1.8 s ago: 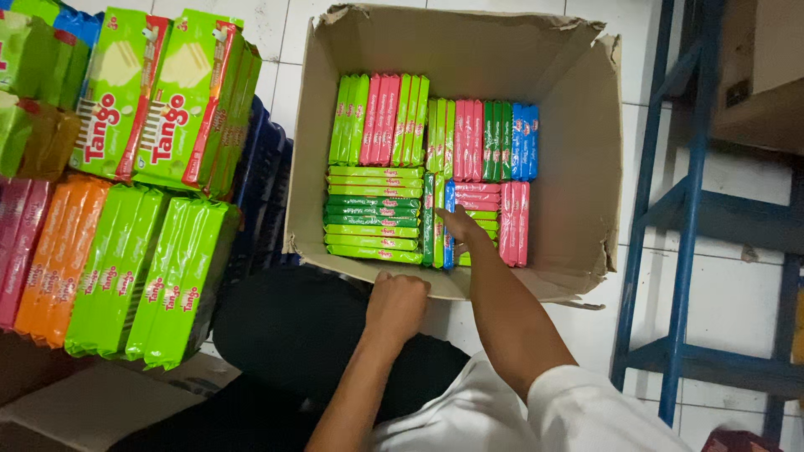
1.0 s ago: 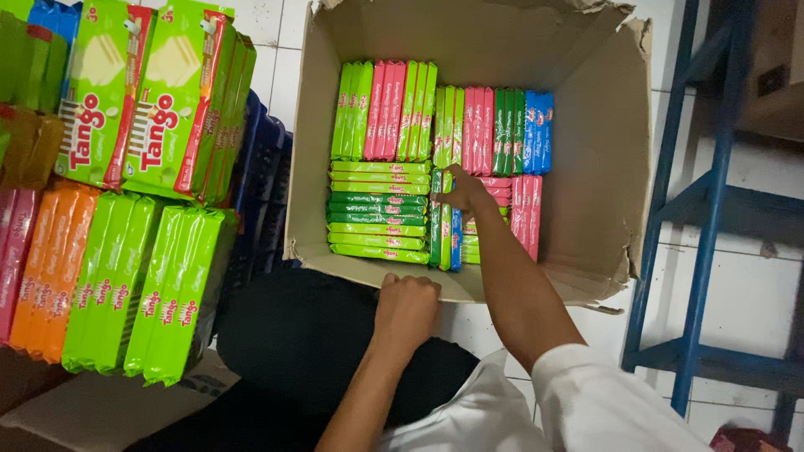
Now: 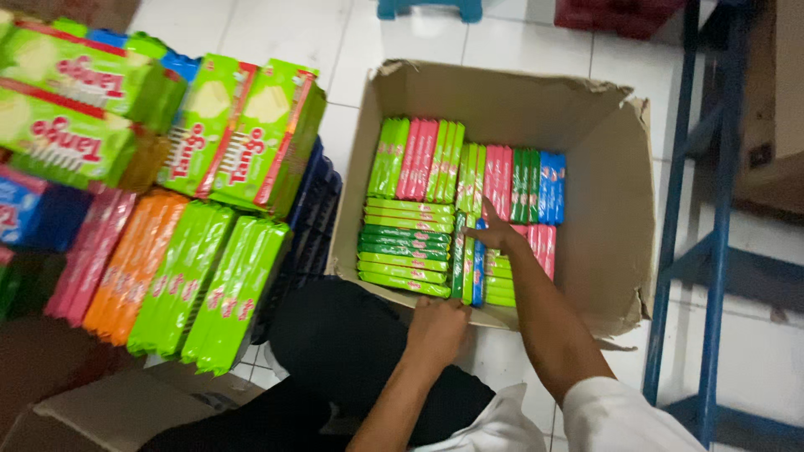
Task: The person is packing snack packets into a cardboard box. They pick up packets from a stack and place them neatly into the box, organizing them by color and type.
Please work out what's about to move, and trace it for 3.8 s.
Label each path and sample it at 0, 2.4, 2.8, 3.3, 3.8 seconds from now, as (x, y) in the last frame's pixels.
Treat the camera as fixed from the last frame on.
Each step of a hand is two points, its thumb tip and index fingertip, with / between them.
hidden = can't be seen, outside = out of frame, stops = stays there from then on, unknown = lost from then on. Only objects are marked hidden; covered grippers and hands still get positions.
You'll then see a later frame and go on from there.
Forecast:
light green Tango wafer packet bundle: hidden outside outside (186, 267) (536, 219)
left hand: (462, 319)/(463, 323) outside outside (266, 336)/(134, 276) (458, 329)/(456, 289)
right hand: (460, 229)/(482, 200) (174, 186)/(171, 176) (110, 214)/(107, 184) (242, 292)/(297, 144) (528, 215)/(583, 168)

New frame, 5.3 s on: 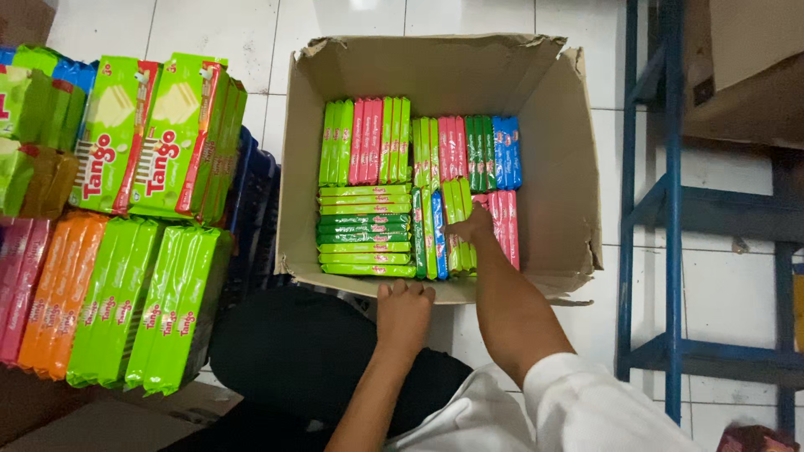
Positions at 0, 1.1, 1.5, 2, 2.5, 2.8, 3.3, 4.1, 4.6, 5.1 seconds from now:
light green Tango wafer packet bundle: (460, 222) (453, 242) stops
dark green Tango wafer packet bundle: outside outside outside outside outside outside outside outside outside (321, 343)
left hand: (425, 302)/(429, 296) (422, 303)/(423, 301) (426, 298)/(426, 298) (440, 332)/(431, 300) outside outside outside outside outside (271, 357)/(279, 299)
right hand: (444, 231)/(474, 203) (407, 201)/(415, 190) (407, 206)/(413, 187) (325, 187)/(321, 162) outside outside (6, 285)/outside outside outside (312, 349)/(241, 273)

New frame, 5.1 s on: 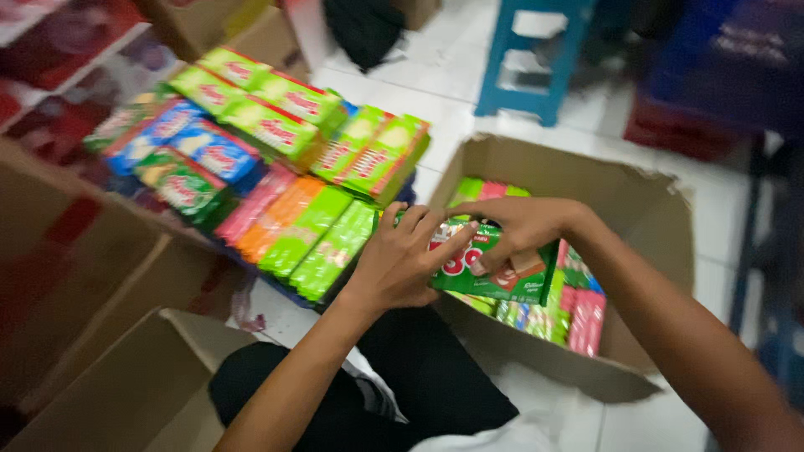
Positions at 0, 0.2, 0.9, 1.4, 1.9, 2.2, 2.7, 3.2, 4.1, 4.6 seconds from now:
dark green Tango wafer packet bundle: (490, 261) (556, 269) (596, 304) (578, 316) (576, 323) stops
dark green Tango wafer packet bundle: (186, 188) (186, 188) (186, 188) (186, 188) (186, 188) (186, 188) (186, 188) (186, 188) (164, 197) (164, 200)
left hand: (431, 283)/(475, 229) (487, 285)/(534, 232) (507, 353)/(510, 348) (506, 357)/(506, 356) (505, 356)/(508, 355) (504, 360)/(505, 357) (505, 360)/(505, 355) (512, 357)/(517, 344) (187, 203)/(144, 203) (175, 200)/(177, 210)
right hand: (476, 270)/(440, 223) (531, 270)/(505, 224) (578, 304)/(612, 304) (561, 318)/(596, 311) (560, 311)/(598, 308) (551, 288)/(568, 280) (540, 283)/(561, 273) (522, 273)/(545, 255) (262, 234)/(266, 219) (261, 234)/(265, 228)

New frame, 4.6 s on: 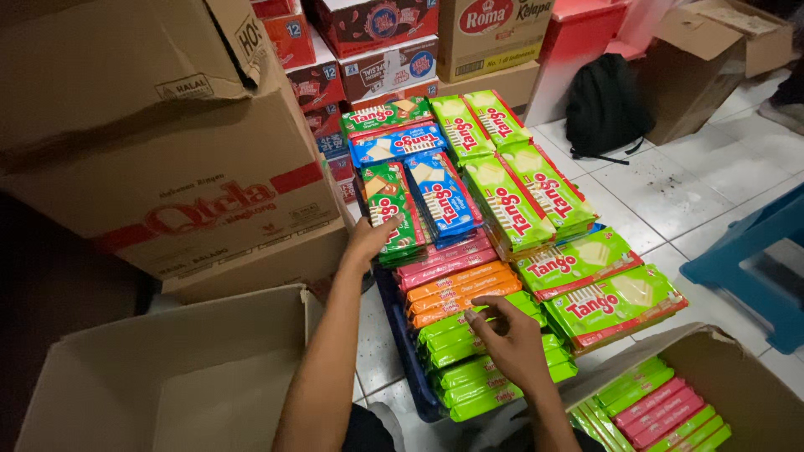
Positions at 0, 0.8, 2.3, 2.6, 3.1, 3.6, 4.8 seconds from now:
dark green Tango wafer packet bundle: (391, 211) (432, 303) outside outside outside outside outside
left hand: (400, 216)/(390, 222) (435, 303)/(426, 299) outside outside outside outside (498, 362)/(497, 358)
right hand: (469, 315)/(471, 306) (540, 365)/(537, 326) outside outside outside outside (578, 330)/(578, 320)

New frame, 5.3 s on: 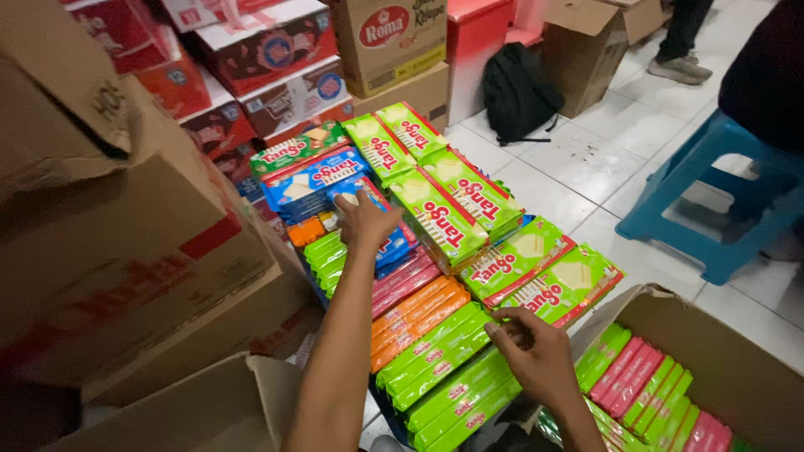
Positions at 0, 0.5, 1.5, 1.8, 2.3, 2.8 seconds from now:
blue Tango wafer packet bundle: (373, 221) (372, 233) outside outside (776, 431) (735, 418)
left hand: (400, 206)/(358, 190) (378, 214)/(341, 200) (660, 443)/(656, 393) outside/(593, 411) outside/(592, 420) outside/(589, 421)
right hand: (489, 328)/(491, 321) (503, 354)/(505, 340) outside outside (729, 424)/(795, 445) (684, 414)/(708, 412)

